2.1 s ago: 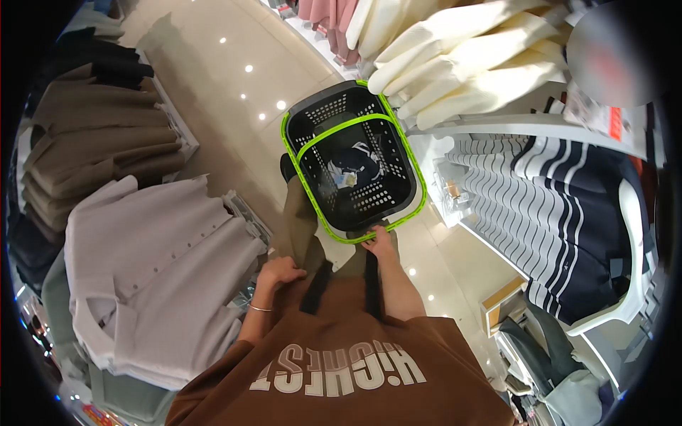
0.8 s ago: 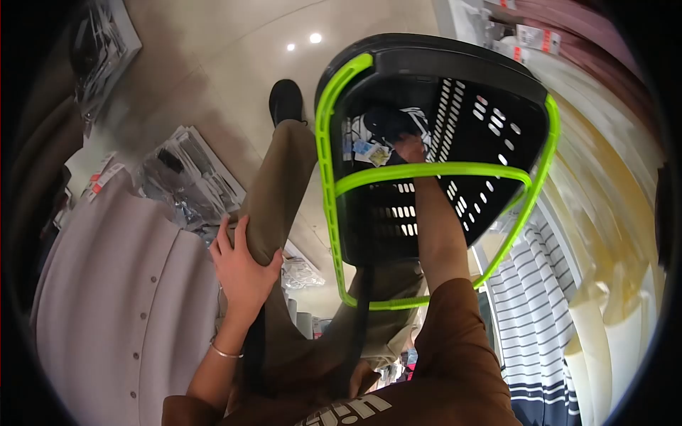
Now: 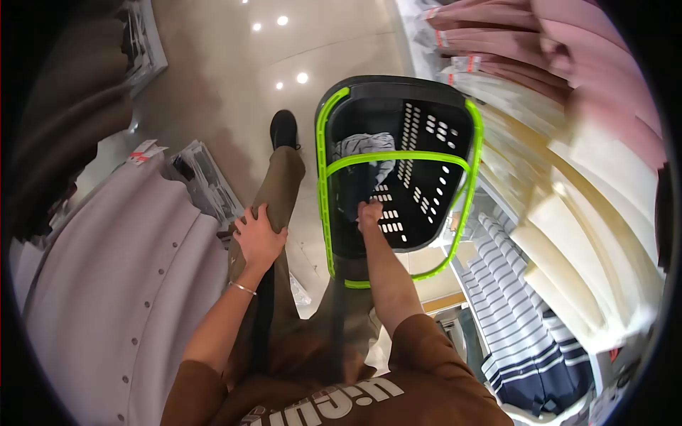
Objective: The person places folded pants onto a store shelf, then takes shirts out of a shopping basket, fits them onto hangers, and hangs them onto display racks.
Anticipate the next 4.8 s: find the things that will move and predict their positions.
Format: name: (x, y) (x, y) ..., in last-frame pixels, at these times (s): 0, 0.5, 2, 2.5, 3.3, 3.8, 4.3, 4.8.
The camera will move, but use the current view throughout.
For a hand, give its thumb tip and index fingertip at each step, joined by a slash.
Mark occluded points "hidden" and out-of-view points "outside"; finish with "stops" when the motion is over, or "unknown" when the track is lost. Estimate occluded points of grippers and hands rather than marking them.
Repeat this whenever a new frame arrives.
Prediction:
navy and grey striped polo shirt: (362, 170) (398, 235) (434, 378) (464, 414) outside outside outside hidden
white hanger with metal hook: (554, 419) (554, 419) (554, 419) (554, 419) (550, 420) outside outside outside
left hand: (281, 232)/(263, 206) (259, 232)/(259, 222) (449, 405)/(465, 395) outside outside outside unknown
right hand: (360, 204)/(365, 201) (415, 292)/(421, 296) (435, 358)/(449, 359) (458, 391)/(472, 386) (529, 421)/(531, 422) outside outside outside

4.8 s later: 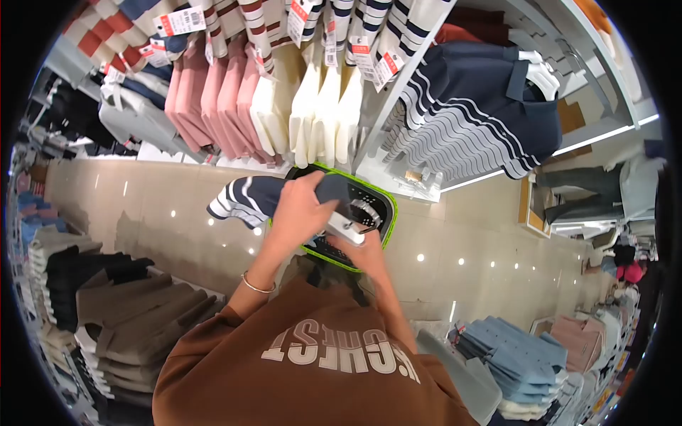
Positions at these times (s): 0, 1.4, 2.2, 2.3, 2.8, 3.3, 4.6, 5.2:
navy and grey striped polo shirt: (266, 199) (314, 259) (299, 259) (297, 261) (318, 236) (348, 212) (336, 226) (341, 219)
white hanger with metal hook: (345, 228) (321, 252) (268, 233) (264, 232) (269, 203) (306, 188) (368, 183) (373, 155)
left hand: (334, 199)/(328, 187) (282, 275)/(286, 242) (255, 259)/(251, 228) (248, 258)/(244, 227) (244, 228)/(244, 216) (281, 214)/(280, 202) (285, 188)/(291, 160) (296, 189)/(305, 185)
right hand: (331, 239)/(335, 226) (452, 269)/(456, 260) (376, 244)/(380, 228) (379, 247)/(380, 232) (421, 239)/(419, 224) (366, 264)/(375, 237) (385, 221)/(393, 204) (396, 191)/(394, 196)

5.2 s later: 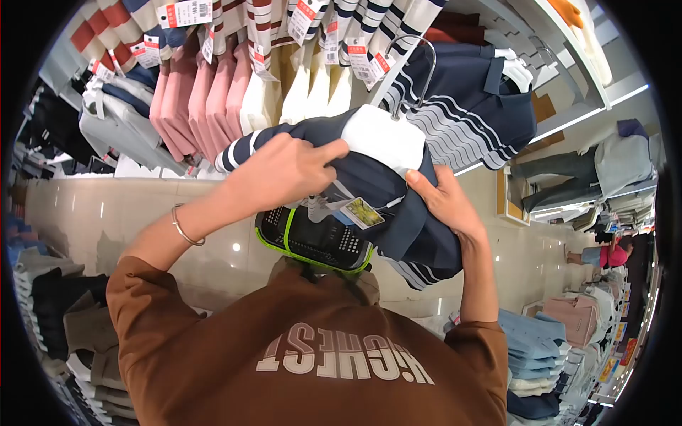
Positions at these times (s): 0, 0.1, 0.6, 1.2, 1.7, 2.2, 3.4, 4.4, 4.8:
navy and grey striped polo shirt: (357, 202) (360, 200) (362, 215) (366, 203) (392, 205) (424, 207) (448, 230) (428, 219) (439, 217)
white hanger with metal hook: (384, 141) (387, 139) (369, 149) (372, 135) (400, 125) (442, 139) (456, 170) (435, 172) (443, 171)
left hand: (310, 176)/(318, 173) (304, 178)/(316, 173) (335, 216)/(333, 215) (360, 245)/(366, 197) (369, 208)/(374, 189) (391, 185)/(396, 192) (420, 196)/(416, 196) (414, 225)/(414, 219) (420, 212)/(447, 191)
right hand: (410, 170)/(403, 179) (417, 168)/(409, 181) (414, 158)/(390, 180) (410, 143)/(389, 168) (437, 133)/(401, 153) (463, 164)/(448, 161) (447, 224)/(460, 167) (441, 218)/(442, 204) (432, 239)/(438, 204)

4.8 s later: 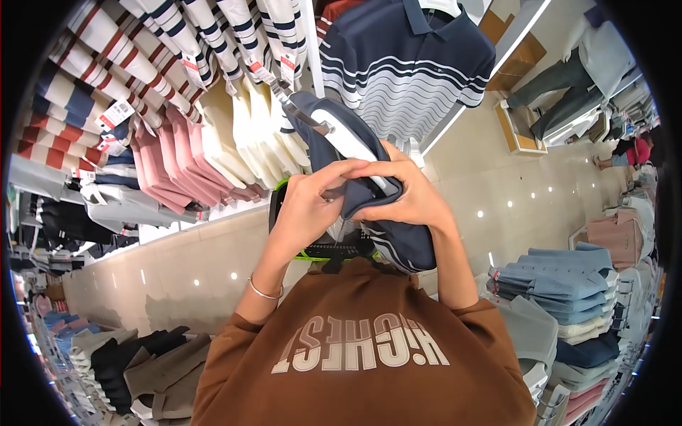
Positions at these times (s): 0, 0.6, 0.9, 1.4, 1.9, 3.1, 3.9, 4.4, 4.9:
navy and grey striped polo shirt: (362, 192) (354, 176) (344, 176) (349, 178) (348, 190) (348, 197) (350, 165) (348, 163) (358, 190)
white hanger with metal hook: (346, 144) (370, 122) (370, 124) (372, 130) (376, 153) (359, 162) (375, 167) (376, 181) (378, 168)
left hand: (342, 193)/(359, 162) (316, 178)/(330, 160) (295, 166)/(305, 150) (299, 185)/(311, 170) (326, 194)/(321, 188) (358, 232)/(350, 216) (347, 242)/(349, 225) (344, 251)/(349, 234) (327, 219)/(335, 197)
right hand: (362, 216)/(356, 178) (393, 183)/(385, 170) (400, 186)/(392, 178) (400, 190)/(393, 179) (408, 210)/(399, 201) (387, 220)/(379, 210) (391, 236)/(386, 218) (395, 250)/(389, 231) (397, 206)/(404, 140)

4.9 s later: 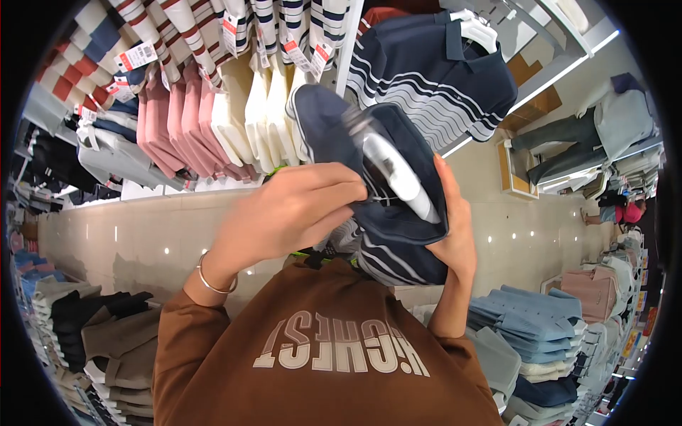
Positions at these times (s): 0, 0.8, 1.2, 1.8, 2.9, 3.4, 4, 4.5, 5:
navy and grey striped polo shirt: (378, 192) (321, 136) (292, 147) (307, 142) (440, 126) (454, 128) (429, 133) (409, 132) (396, 135)
white hanger with metal hook: (399, 176) (476, 128) (421, 139) (420, 122) (519, 123) (526, 124) (488, 117) (479, 116) (467, 110)
left hand: (343, 213)/(360, 193) (309, 192)/(289, 167) (322, 228)/(331, 214) (293, 228)/(291, 217) (392, 199)/(395, 193) (423, 203)/(417, 194) (406, 199)/(401, 197) (382, 199)/(378, 199) (385, 203)/(391, 187)
right hand: (406, 217)/(431, 156) (444, 182)/(503, 111) (405, 158)/(443, 105) (391, 174)/(463, 100) (509, 150)/(533, 112) (518, 152)/(535, 113) (485, 144)/(500, 101) (476, 150)/(489, 100) (466, 142)/(482, 94)

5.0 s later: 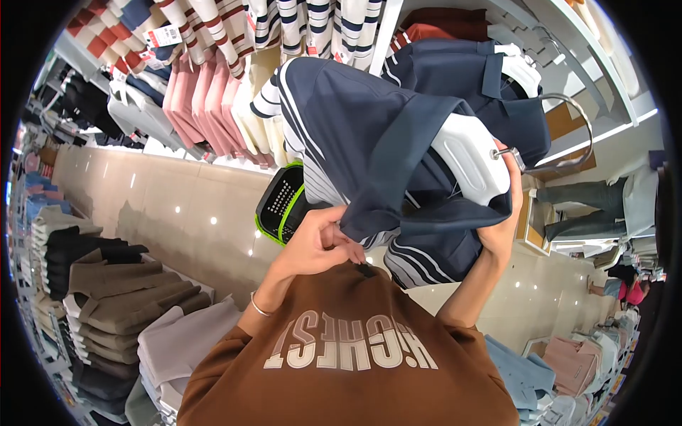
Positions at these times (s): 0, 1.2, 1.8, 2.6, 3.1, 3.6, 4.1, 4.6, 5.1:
navy and grey striped polo shirt: (384, 170) (370, 188) (374, 192) (374, 191) (365, 220) (362, 192) (438, 166) (512, 154) (488, 123)
white hanger with metal hook: (472, 159) (445, 177) (445, 182) (447, 181) (420, 218) (367, 127) (492, 104) (556, 117) (524, 94)
left hand: (356, 237)/(368, 222) (348, 240)/(347, 241) (354, 245)/(349, 242) (349, 242)/(335, 247) (286, 205)/(282, 173) (246, 180)/(249, 161) (315, 114)/(306, 77) (465, 98)/(455, 78) (437, 99)/(428, 88)
right hand: (460, 195)/(496, 143) (439, 215)/(466, 156) (440, 221)/(465, 162) (441, 219)/(472, 157) (441, 251)/(440, 219) (481, 242)/(510, 184) (532, 237)/(543, 219) (569, 204)/(574, 197) (541, 164)/(545, 161)

